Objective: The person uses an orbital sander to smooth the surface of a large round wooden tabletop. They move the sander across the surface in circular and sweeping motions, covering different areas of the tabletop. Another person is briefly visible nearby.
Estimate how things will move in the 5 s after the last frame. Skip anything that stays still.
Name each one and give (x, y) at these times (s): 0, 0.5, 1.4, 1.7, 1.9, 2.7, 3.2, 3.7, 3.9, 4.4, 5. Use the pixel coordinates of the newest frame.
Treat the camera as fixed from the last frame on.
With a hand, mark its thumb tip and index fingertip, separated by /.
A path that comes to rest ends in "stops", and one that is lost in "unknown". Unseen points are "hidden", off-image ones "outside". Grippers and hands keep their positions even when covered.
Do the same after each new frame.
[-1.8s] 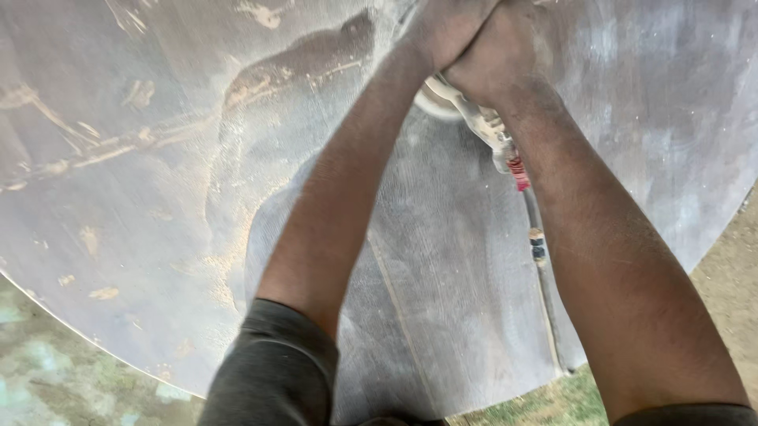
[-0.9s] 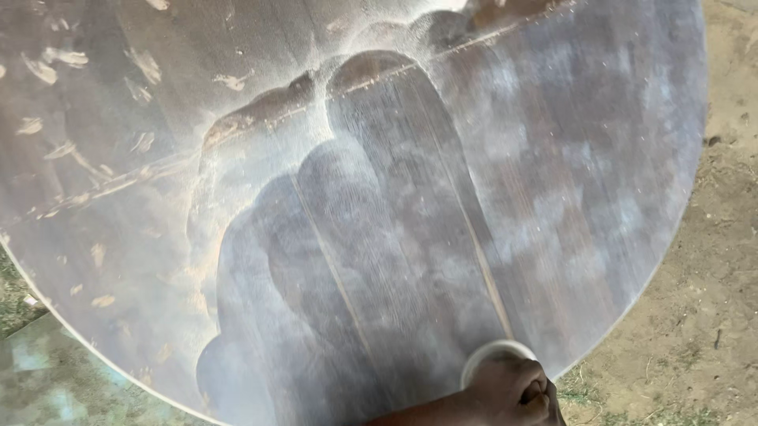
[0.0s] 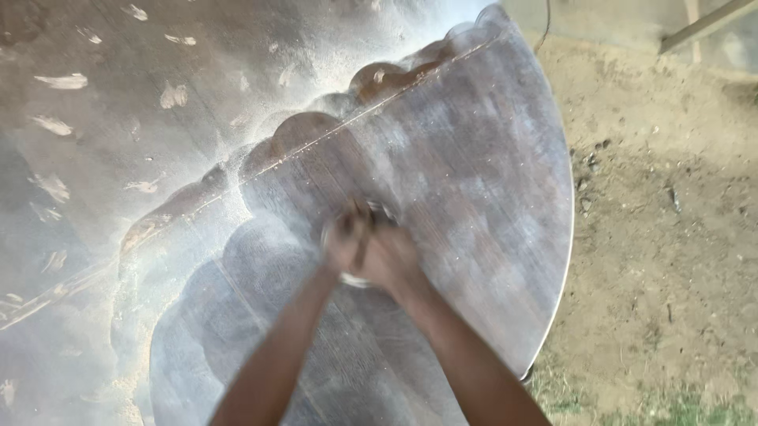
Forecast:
orbital sander with white disc and yellow top: (362, 245) (440, 407) (381, 331) (411, 416) (370, 327) (371, 363) (334, 315) (276, 271) (356, 367) (329, 379) (288, 321)
left hand: (373, 214)/(360, 213) (466, 400)/(463, 393) (390, 324)/(394, 326) (433, 403)/(431, 396) (378, 328)/(379, 322) (383, 365)/(385, 358) (346, 304)/(345, 298) (265, 226)/(278, 226) (365, 360)/(363, 352) (340, 376)/(341, 366) (276, 279)/(289, 278)
right hand: (335, 233)/(342, 215) (432, 374)/(438, 342) (388, 356)/(388, 316) (389, 326)/(396, 292) (386, 341)/(391, 306) (388, 381)/(389, 342) (343, 330)/(355, 311) (266, 273)/(277, 251) (363, 389)/(374, 355) (343, 385)/(351, 352) (292, 331)/(305, 315)

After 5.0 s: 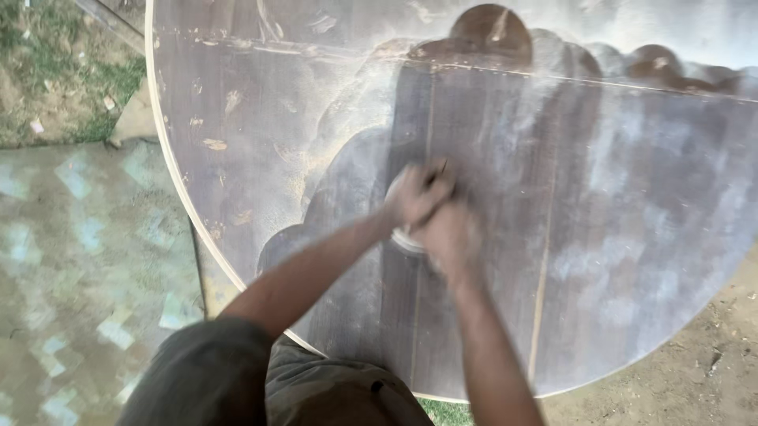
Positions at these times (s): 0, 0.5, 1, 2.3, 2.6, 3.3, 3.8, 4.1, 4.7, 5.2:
orbital sander with white disc and yellow top: (424, 217) (427, 356) (558, 158) (549, 148) (422, 156) (526, 199) (530, 216) (431, 231) (521, 249) (511, 271)
left hand: (456, 176)/(455, 184) (448, 360)/(445, 361) (292, 166)/(292, 149) (142, 120)/(140, 138) (141, 116)/(135, 132) (143, 109)/(126, 118) (132, 103)/(126, 118) (129, 106)/(126, 119) (127, 107)/(123, 120) (137, 97)/(117, 106)
right hand: (414, 227)/(431, 222) (417, 351)/(436, 335) (560, 127)/(590, 132) (541, 127)/(580, 125) (411, 159)/(442, 136) (510, 191)/(549, 184) (505, 211)/(544, 205) (430, 234)/(466, 211) (507, 241)/(542, 238) (501, 265)/(539, 262)

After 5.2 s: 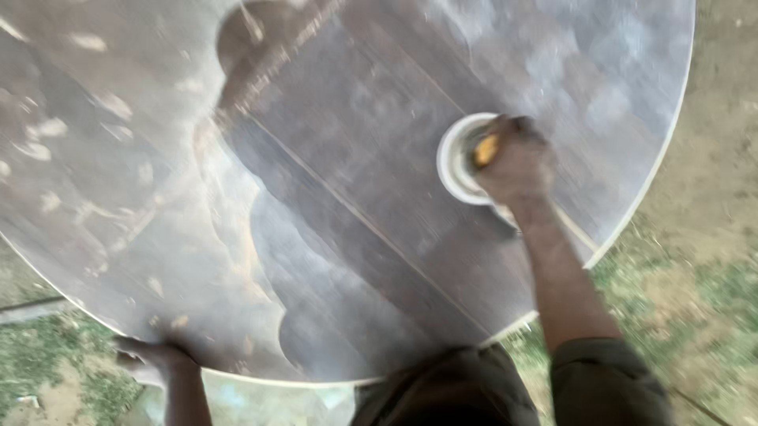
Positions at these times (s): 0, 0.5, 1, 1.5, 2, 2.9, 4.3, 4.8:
orbital sander with white disc and yellow top: (483, 161) (471, 205) (464, 260) (466, 280) (488, 302) (476, 298) (373, 179) (455, 278)
left hand: (118, 329)/(122, 340) (104, 331)/(119, 338) (89, 339)/(98, 340) (93, 336)/(98, 342) (87, 332)/(89, 329) (115, 324)/(116, 337) (137, 283)/(115, 302) (148, 299)/(133, 308)
right hand: (470, 165)/(498, 130) (464, 212)/(491, 171) (451, 265)/(473, 232) (457, 282)/(482, 249) (493, 300)/(514, 278) (466, 303)/(499, 288) (359, 177)/(376, 143) (448, 280)/(461, 254)

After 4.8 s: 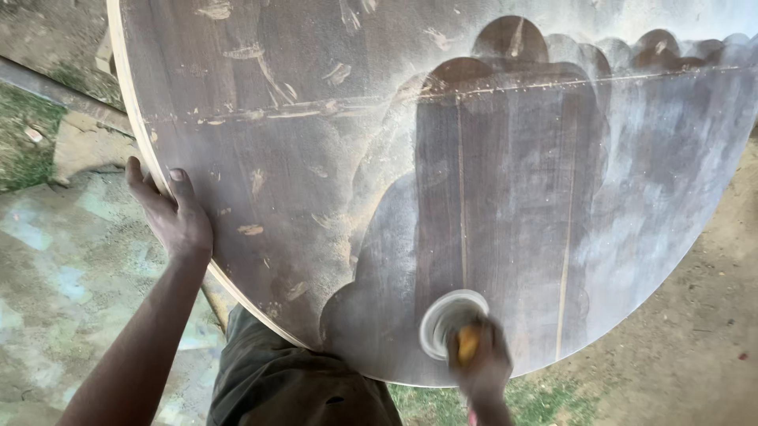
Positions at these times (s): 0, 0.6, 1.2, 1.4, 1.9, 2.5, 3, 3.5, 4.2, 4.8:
orbital sander with white disc and yellow top: (459, 330) (470, 147) (449, 359) (452, 319) (441, 102) (378, 160) (383, 143) (292, 157) (169, 176) (436, 173)
left hand: (178, 171)/(130, 159) (148, 153)/(103, 143) (259, 349)/(294, 347) (254, 337)/(287, 339) (226, 324)/(255, 320) (324, 302)/(310, 255) (288, 247)/(239, 175) (317, 169)/(288, 97) (167, 219)/(110, 140) (486, 213)/(482, 131)
right hand: (453, 328)/(476, 315) (460, 130)/(483, 109) (441, 361)/(463, 351) (445, 318)/(466, 310) (436, 75)/(461, 55) (364, 150)/(398, 122) (380, 132)/(418, 113) (322, 163)/(334, 158) (133, 183)/(150, 146) (447, 165)/(490, 148)

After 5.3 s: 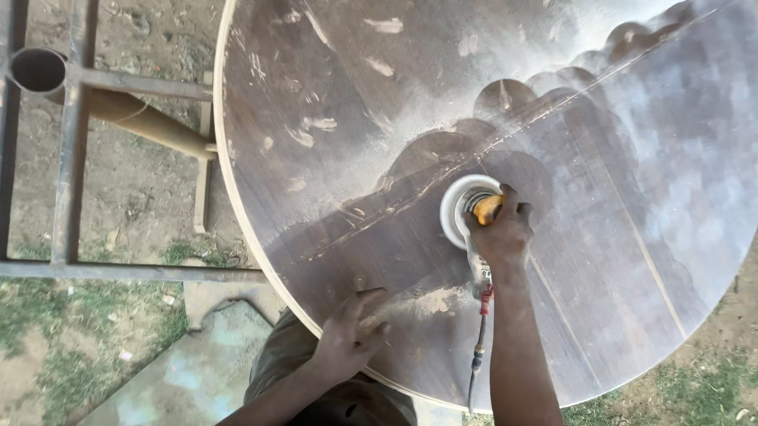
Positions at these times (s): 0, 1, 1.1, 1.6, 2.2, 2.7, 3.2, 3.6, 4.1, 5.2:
orbital sander with white disc and yellow top: (476, 219) (432, 202) (416, 212) (362, 236) (397, 221) (389, 229) (389, 243) (403, 243) (391, 268) (353, 261)
left hand: (386, 326)/(381, 292) (495, 178)/(480, 174) (467, 182)/(451, 181) (386, 229)/(386, 222) (430, 205)/(412, 203) (409, 219)/(403, 212) (415, 233)/(410, 230) (428, 236)/(419, 230) (416, 265)/(401, 263) (362, 252)/(356, 252)
right hand: (466, 216)/(507, 184) (429, 189)/(447, 166) (413, 202)/(429, 183) (360, 235)/(376, 218) (389, 220)/(416, 194) (384, 220)/(410, 201) (361, 264)/(393, 226) (382, 244)/(414, 221) (354, 289)/(381, 269) (327, 272)/(356, 247)

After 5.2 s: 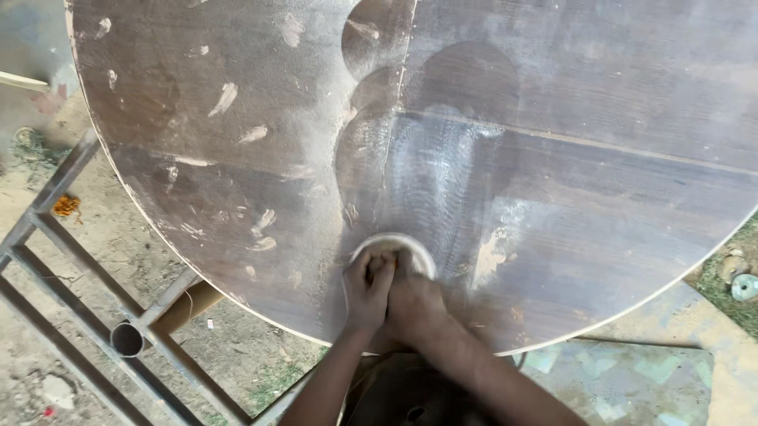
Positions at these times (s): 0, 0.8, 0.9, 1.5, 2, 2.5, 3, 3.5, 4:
orbital sander with white disc and yellow top: (392, 276) (392, 274) (396, 245) (402, 280) (455, 145) (442, 281) (473, 198) (490, 172) (478, 290)
left hand: (390, 264)/(389, 266) (391, 266)/(393, 268) (394, 236)/(394, 240) (400, 275)/(399, 277) (466, 86)/(449, 105) (452, 276)/(445, 281) (496, 171)/(485, 179) (526, 129)/(502, 145) (501, 291)/(491, 293)
right hand: (381, 302)/(385, 262) (384, 302)/(386, 261) (389, 274)/(388, 233) (394, 313)/(392, 277) (434, 157)/(450, 128) (436, 309)/(436, 277) (458, 224)/(473, 180) (481, 194)/(489, 146) (474, 316)/(477, 280)

